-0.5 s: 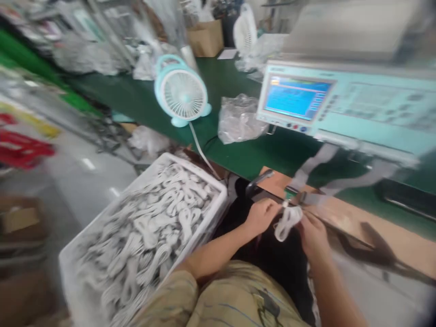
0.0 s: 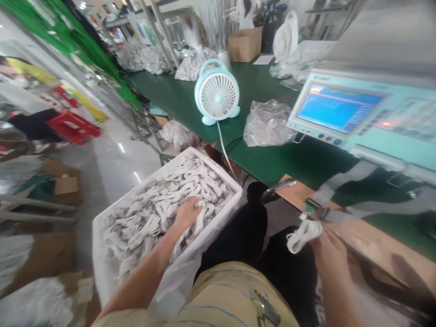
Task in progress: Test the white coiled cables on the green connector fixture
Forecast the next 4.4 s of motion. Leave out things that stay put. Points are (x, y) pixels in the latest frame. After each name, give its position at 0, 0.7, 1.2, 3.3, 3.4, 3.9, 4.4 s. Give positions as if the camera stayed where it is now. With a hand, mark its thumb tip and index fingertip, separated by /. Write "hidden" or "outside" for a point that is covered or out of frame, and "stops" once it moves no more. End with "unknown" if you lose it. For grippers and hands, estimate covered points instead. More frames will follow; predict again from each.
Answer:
white coiled cable: (200, 214) (286, 234) (288, 256) (307, 242) (309, 239) (307, 239) (306, 238)
left hand: (198, 206)/(199, 201) (311, 218)/(305, 226) (294, 222)/(295, 233) (303, 233)/(306, 230) (301, 235)/(307, 229) (306, 228)/(303, 229) (303, 225)/(299, 228)
right hand: (312, 225)/(311, 225) (316, 223)/(310, 229) (350, 294)/(345, 290) unknown

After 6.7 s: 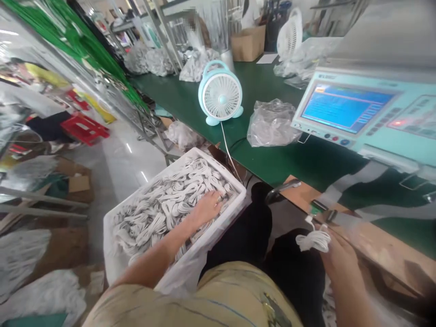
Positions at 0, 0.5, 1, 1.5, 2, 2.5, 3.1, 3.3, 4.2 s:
white coiled cable: hidden (311, 240) (316, 248) hidden hidden hidden hidden hidden hidden
white coiled cable: hidden (222, 201) (288, 251) (304, 274) (297, 278) (309, 255) (320, 245) (318, 244) (311, 236)

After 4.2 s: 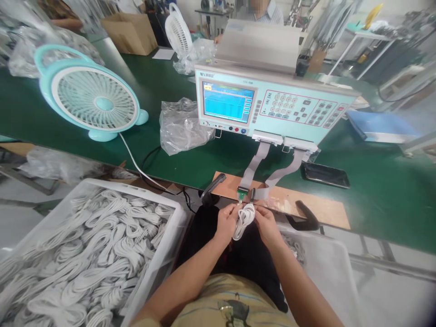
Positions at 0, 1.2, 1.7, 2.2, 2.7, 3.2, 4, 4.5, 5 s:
white coiled cable: hidden hidden hidden hidden hidden (184, 228) (232, 252) (243, 241) (247, 233)
left hand: (242, 205)/(244, 210) (242, 204)/(243, 215) (138, 233)/(142, 223) (124, 212)/(125, 208) (138, 233)/(150, 228) (172, 203)/(174, 195) (236, 216)/(239, 222) unknown
right hand: (250, 209)/(246, 208) (250, 210)/(248, 207) (249, 209)/(249, 206) (250, 207)/(247, 206) (248, 209)/(247, 207) (249, 207)/(246, 206) (280, 241)/(281, 243) (248, 241)/(246, 242) (250, 219)/(246, 219)

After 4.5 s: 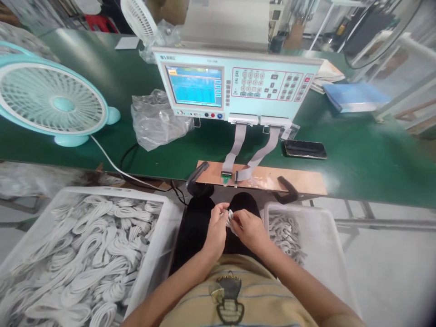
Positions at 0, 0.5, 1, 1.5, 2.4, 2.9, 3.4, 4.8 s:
white coiled cable: (230, 221) (233, 212) (234, 204) (233, 204) (234, 202) (233, 202) (231, 203) hidden
white coiled cable: hidden hidden hidden hidden hidden hidden (168, 209) (234, 228)
right hand: (235, 219)/(233, 221) (234, 199)/(231, 200) (233, 190)/(230, 192) stops

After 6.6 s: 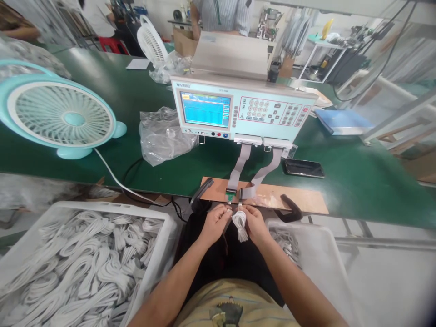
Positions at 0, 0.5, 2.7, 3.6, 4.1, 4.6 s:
white coiled cable: hidden hidden hidden (238, 239) (236, 226) (237, 225)
right hand: (240, 207)/(238, 211) (240, 207)/(238, 211) (238, 208)/(236, 213) (244, 231)/(240, 234) (240, 210)/(236, 213) (239, 206)/(236, 210)

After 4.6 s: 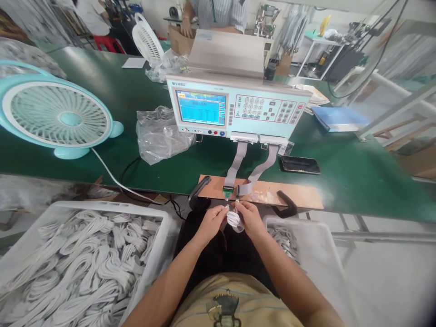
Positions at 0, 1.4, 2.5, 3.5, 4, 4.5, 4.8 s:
white coiled cable: (234, 221) (230, 214) (229, 214) (231, 232) hidden hidden hidden
white coiled cable: hidden hidden (81, 256) (219, 246) (231, 244) (232, 244) (235, 248)
left hand: (229, 208)/(229, 218) (207, 211)/(210, 211) (75, 239)/(88, 232) (232, 211)/(231, 219) (234, 214)/(233, 217) (240, 225)/(237, 224) (235, 219)/(235, 219)
right hand: (236, 202)/(233, 206) (235, 204)/(233, 204) (235, 203)/(232, 205) (238, 210)/(237, 219) (247, 251)/(236, 242) (229, 272)/(230, 262) (236, 233)/(235, 238)

